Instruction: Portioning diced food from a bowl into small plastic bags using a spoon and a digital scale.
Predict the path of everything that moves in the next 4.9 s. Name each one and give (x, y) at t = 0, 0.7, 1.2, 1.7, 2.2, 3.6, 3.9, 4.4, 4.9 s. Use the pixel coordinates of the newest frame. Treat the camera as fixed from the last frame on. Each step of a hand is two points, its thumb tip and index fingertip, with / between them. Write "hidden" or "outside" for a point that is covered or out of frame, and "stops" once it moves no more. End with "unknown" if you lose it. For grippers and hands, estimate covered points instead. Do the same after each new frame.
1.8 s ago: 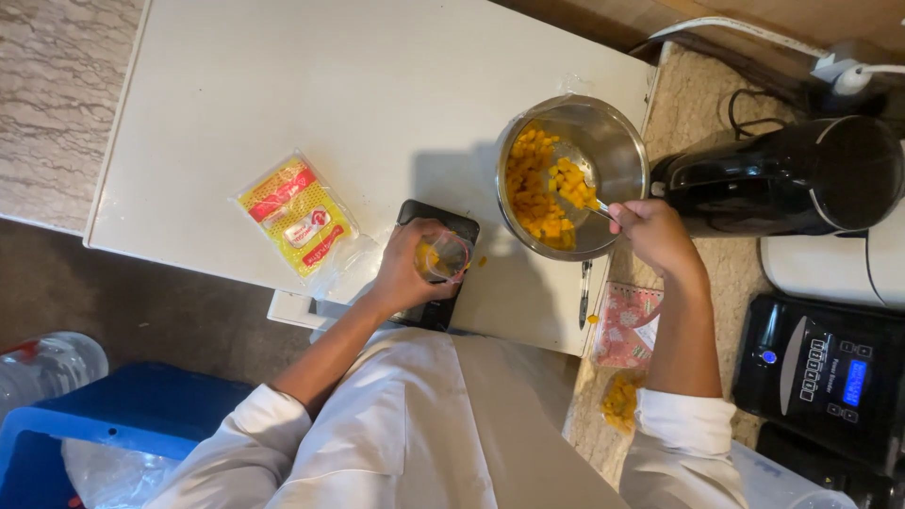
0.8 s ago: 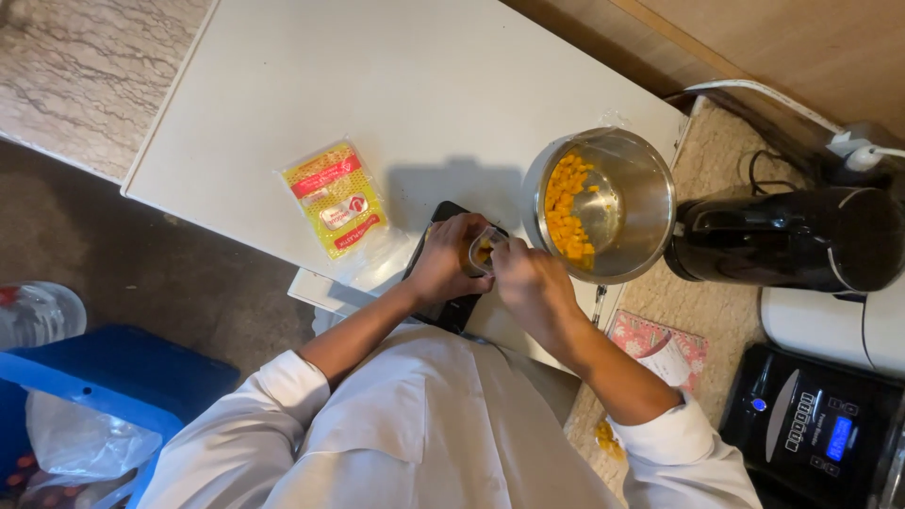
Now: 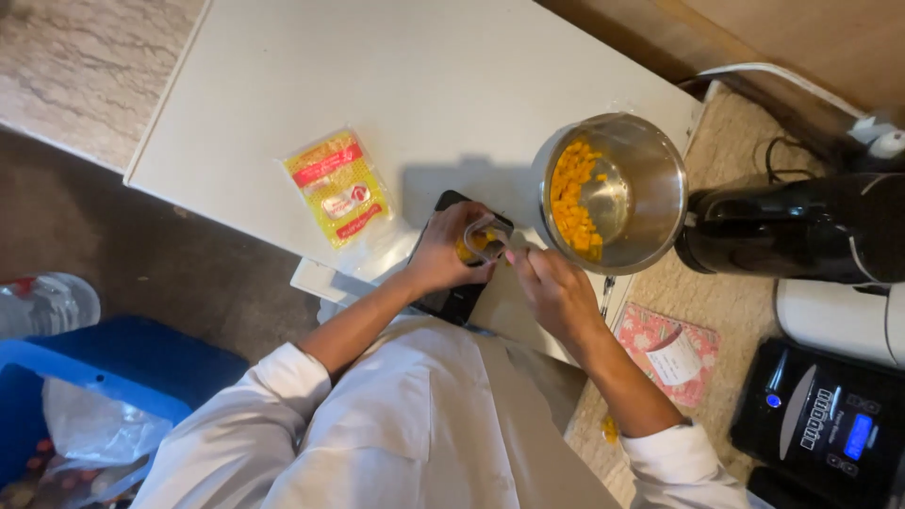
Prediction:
metal spoon: (505, 242) (493, 240) (546, 228) (601, 251) (620, 252) (515, 257) (507, 260) (508, 258) (536, 266)
left hand: (498, 267)/(489, 215) (489, 246)/(494, 218) (496, 250)/(499, 211) (506, 260)/(507, 200) (503, 254)/(498, 200) (494, 272)/(519, 212) (489, 275)/(513, 213) (484, 278)/(501, 207) (507, 274)/(506, 190)
right hand: (516, 259)/(519, 254) (509, 264)/(505, 257) (577, 251)/(583, 256) (631, 270)/(628, 287) (650, 275)/(640, 294) (534, 259)/(540, 282) (526, 266)/(521, 282) (535, 267)/(530, 283) (565, 280)/(558, 292)

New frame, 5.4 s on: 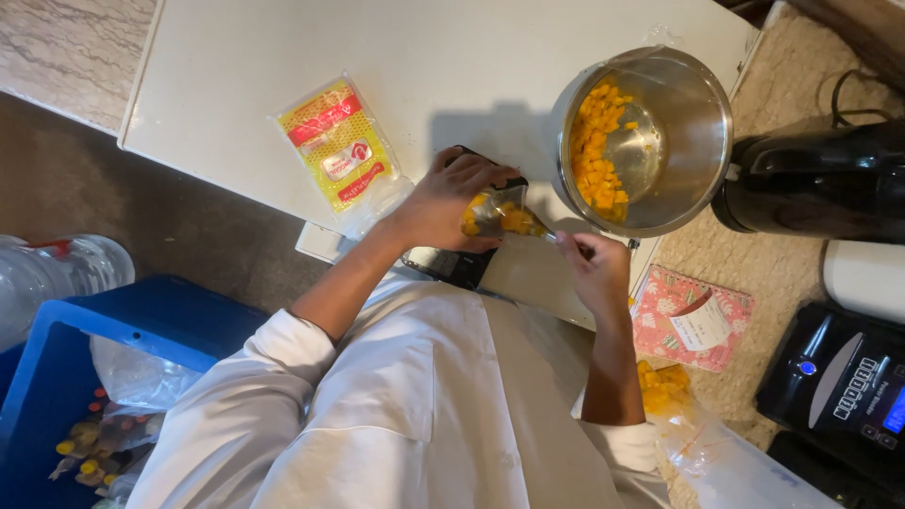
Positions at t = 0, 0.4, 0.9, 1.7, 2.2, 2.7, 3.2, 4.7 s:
metal spoon: (530, 223) (518, 216) (521, 216) (547, 229) (523, 220) (512, 226) (526, 223) (534, 227)
left hand: (501, 243)/(516, 171) (497, 216)/(508, 178) (496, 217)/(507, 187) (497, 188)/(501, 171) (475, 219)/(493, 187) (480, 219)/(493, 184) (489, 201)/(486, 180) (473, 186)/(481, 181)
right hand: (558, 235)/(557, 253) (548, 227)/(547, 243) (551, 228)/(549, 243) (580, 244)/(570, 259) (551, 230)/(550, 244) (543, 232)/(537, 250) (559, 234)/(552, 252) (565, 238)/(557, 253)

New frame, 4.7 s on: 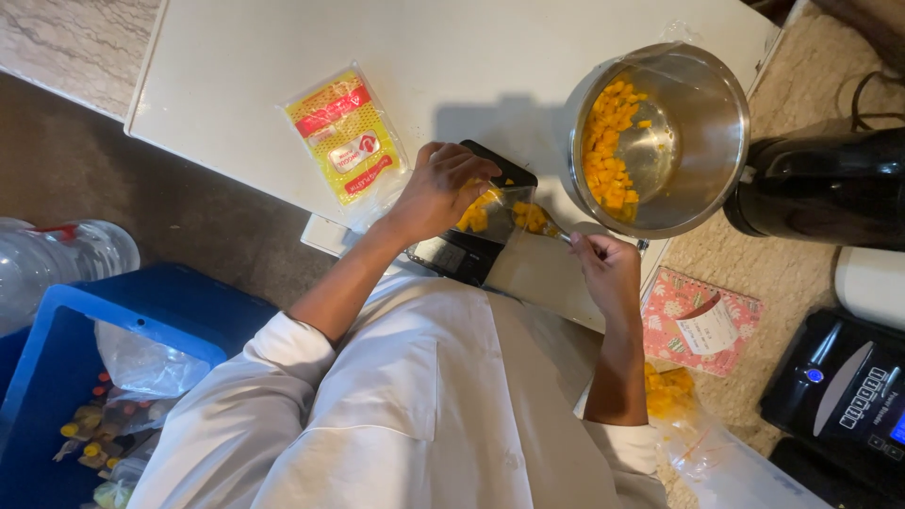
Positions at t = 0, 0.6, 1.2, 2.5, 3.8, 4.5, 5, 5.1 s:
metal spoon: (546, 225) (520, 211) (535, 218) (555, 229) (595, 240) (675, 205) (705, 199) (710, 193)
small clear plastic bag: (489, 212) (488, 206) (488, 207) (489, 207) (483, 205) (453, 195) (512, 231) (515, 235)
left hand: (486, 182)/(494, 178) (480, 185)/(492, 182) (486, 184)/(495, 176) (496, 199)/(504, 180) (491, 184)/(493, 174) (515, 241)/(556, 173) (517, 260)/(549, 207) (524, 259)/(554, 215)
right hand: (577, 237)/(568, 252) (544, 215)/(536, 229) (566, 230)/(555, 245) (583, 243)/(570, 259) (632, 260)/(618, 275) (710, 233)/(690, 251) (738, 234)/(713, 255) (738, 228)/(713, 252)

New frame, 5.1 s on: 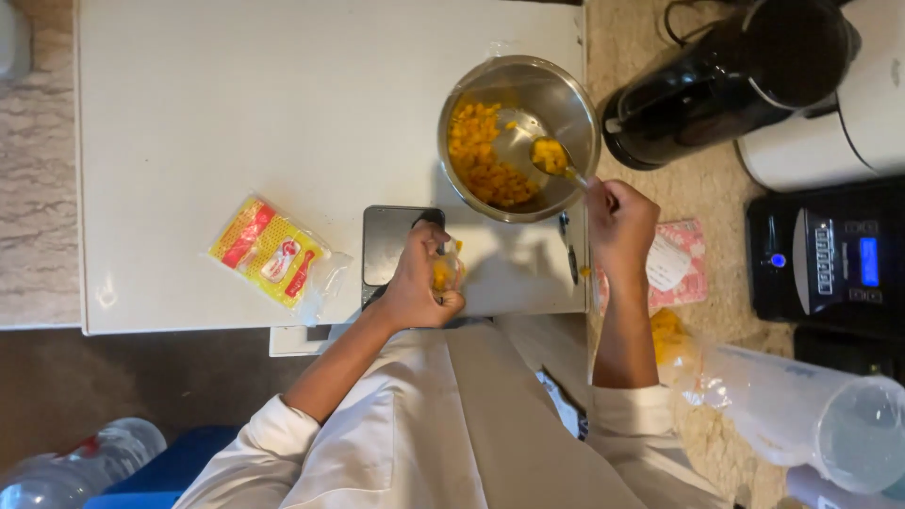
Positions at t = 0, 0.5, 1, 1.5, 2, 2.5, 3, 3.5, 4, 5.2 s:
metal spoon: (563, 165) (618, 212) (804, 382) (843, 422) (643, 289) (464, 222) (494, 239) (511, 230) (495, 200) (476, 215)
small clear plastic bag: (445, 269) (515, 292) (699, 321) (669, 341) (692, 332) stops
left hand: (443, 288)/(443, 242) (522, 317)/(558, 275) (722, 343)/(808, 310) (744, 363)/(828, 334) (499, 343)/(514, 337) (307, 294)/(311, 270) (320, 278)/(311, 270) (313, 267)/(309, 277) (288, 262)/(291, 270) (300, 221)/(284, 214)
right hand: (599, 182)/(592, 210) (648, 244)/(628, 269) (832, 432)/(792, 431) (868, 476)/(824, 466) (672, 315)/(679, 361) (504, 230)/(494, 253) (529, 257)/(515, 275) (544, 248)/(527, 263) (518, 233)/(511, 245) (498, 251)/(487, 255)

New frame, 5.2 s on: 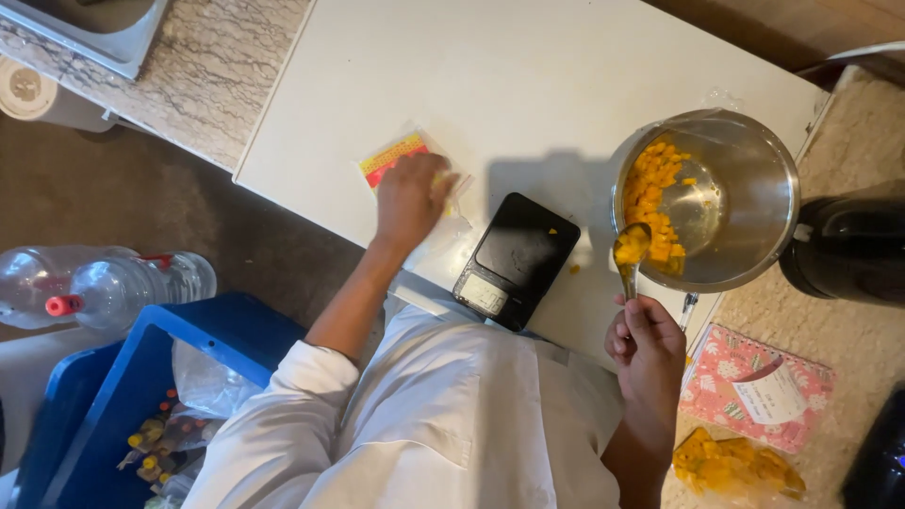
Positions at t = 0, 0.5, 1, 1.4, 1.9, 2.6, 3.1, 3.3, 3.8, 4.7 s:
metal spoon: (629, 259) (617, 256) (641, 242) (673, 239) (723, 211) (747, 219) (706, 258) (698, 256) (697, 268) (671, 277)
small clear plastic bag: (451, 189) (450, 161) (543, 245) (603, 276) (586, 289) (577, 266) (580, 224) (570, 224) (601, 258) (588, 267)
left hand: (455, 179)/(444, 166) (446, 196)/(455, 197) (542, 248)/(539, 244) (618, 268)/(608, 268) (597, 285)/(594, 275) (582, 266)/(584, 259) (601, 270)/(600, 270) (600, 276)/(592, 276) (603, 276)/(583, 291) (596, 278)/(572, 293)
right hand: (634, 304)/(618, 300) (620, 302)/(607, 296) (634, 289)/(621, 282) (641, 274)/(641, 284) (733, 245)/(728, 253) (753, 252)/(737, 255) (605, 273)/(643, 295) (609, 270)/(645, 287) (605, 272)/(637, 298) (604, 282)/(612, 304)

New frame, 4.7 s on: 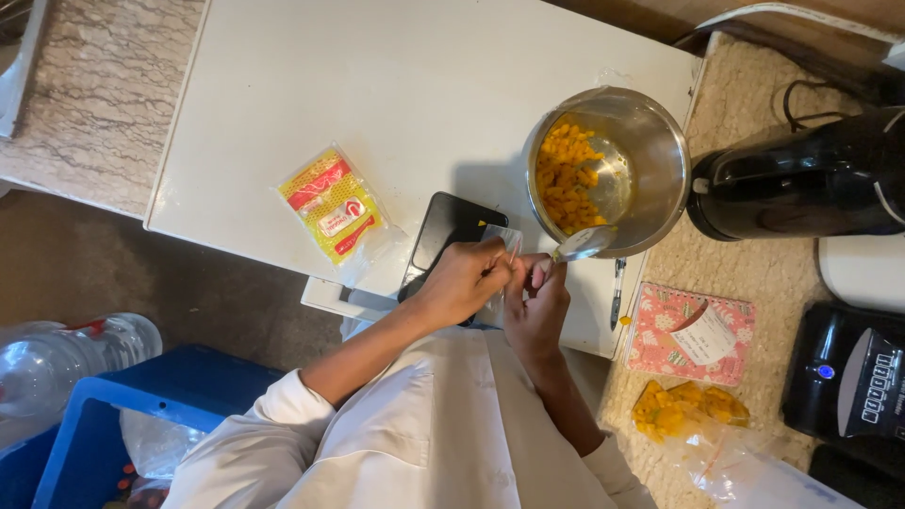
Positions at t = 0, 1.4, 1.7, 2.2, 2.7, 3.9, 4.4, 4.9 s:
metal spoon: (575, 246) (606, 224) (604, 230) (593, 233) (614, 241) (629, 184) (610, 191) (592, 195)
small clear plastic bag: (501, 250) (499, 280) (501, 285) (514, 284) (483, 262) (459, 277) (448, 285) (449, 289)
left hand: (508, 260)/(488, 278) (507, 302)/(507, 243) (511, 311)/(523, 243) (524, 302)/(530, 260) (455, 244)/(448, 219) (490, 308)/(483, 262) (478, 303)/(473, 284) (467, 299)/(472, 295)
right hand: (519, 262)/(529, 281) (529, 272)/(560, 279) (516, 271)/(549, 276) (496, 292)/(552, 274) (497, 295)/(561, 278) (650, 212)/(650, 245) (641, 196)/(643, 209) (597, 206)/(605, 221)

